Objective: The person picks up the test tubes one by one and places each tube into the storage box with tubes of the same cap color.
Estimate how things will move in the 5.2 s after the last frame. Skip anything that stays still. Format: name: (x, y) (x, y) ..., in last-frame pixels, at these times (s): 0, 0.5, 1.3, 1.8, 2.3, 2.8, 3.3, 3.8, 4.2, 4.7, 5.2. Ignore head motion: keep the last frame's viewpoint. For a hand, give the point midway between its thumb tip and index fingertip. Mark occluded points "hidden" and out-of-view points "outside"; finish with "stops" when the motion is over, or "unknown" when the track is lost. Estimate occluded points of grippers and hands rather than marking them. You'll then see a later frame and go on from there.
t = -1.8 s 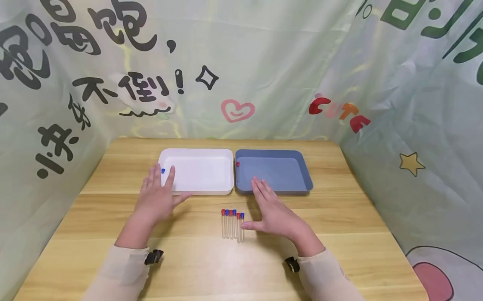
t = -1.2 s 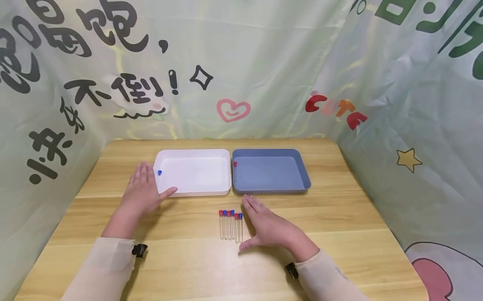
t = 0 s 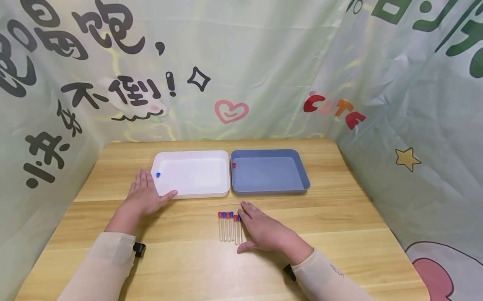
blue-capped clear test tube: (241, 229) (241, 229) (242, 228) (242, 227) (238, 220) (231, 216) (223, 211) (215, 204) (205, 198) (197, 191) (189, 184)
right hand: (242, 231) (242, 229) (244, 229) (243, 227) (238, 220) (233, 214) (225, 210) (216, 203) (206, 197) (198, 191) (190, 185)

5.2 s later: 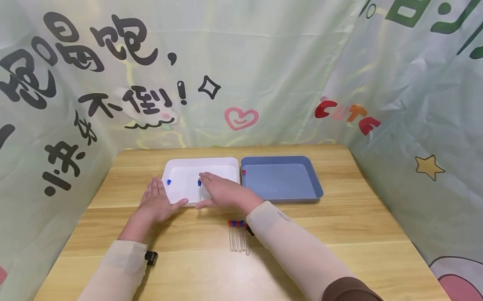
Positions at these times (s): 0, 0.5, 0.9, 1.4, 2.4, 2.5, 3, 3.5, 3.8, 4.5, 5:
blue-capped clear test tube: (199, 191) (196, 188) (194, 185) (191, 186) (176, 193) stops
right hand: (200, 192) (197, 189) (195, 185) (192, 188) (193, 188) (194, 188) (202, 179) unknown

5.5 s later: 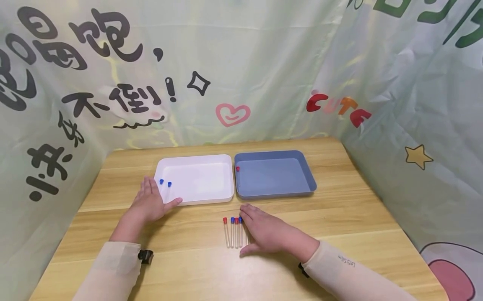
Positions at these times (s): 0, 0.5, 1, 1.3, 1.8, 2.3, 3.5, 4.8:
blue-capped clear test tube: (241, 232) (241, 232) (240, 231) (239, 230) (236, 224) (231, 215) (219, 201) hidden
right hand: (243, 233) (243, 232) (242, 230) (241, 229) (238, 223) (233, 214) (221, 199) unknown

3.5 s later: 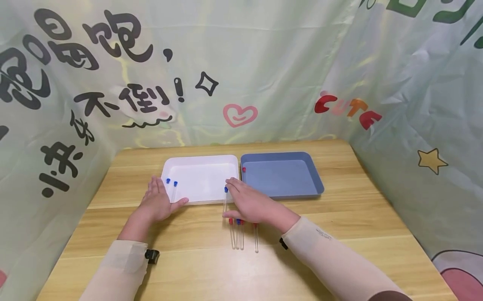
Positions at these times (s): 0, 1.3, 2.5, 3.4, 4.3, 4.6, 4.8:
blue-capped clear test tube: (226, 201) hidden (195, 186) (193, 187) stops

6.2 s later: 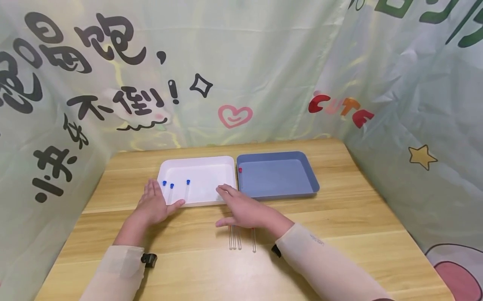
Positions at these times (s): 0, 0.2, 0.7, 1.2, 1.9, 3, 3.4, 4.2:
right hand: (220, 206) (223, 212) (229, 219) (232, 227) (235, 235) stops

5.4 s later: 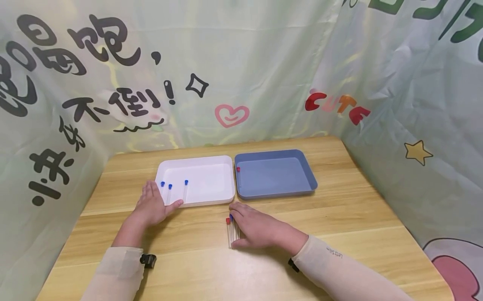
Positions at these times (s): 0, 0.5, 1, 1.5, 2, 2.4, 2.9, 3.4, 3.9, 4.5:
blue-capped clear test tube: hidden (229, 225) (224, 222) (222, 215) (220, 209) (215, 206) (211, 201) (209, 197) (205, 189) (203, 185)

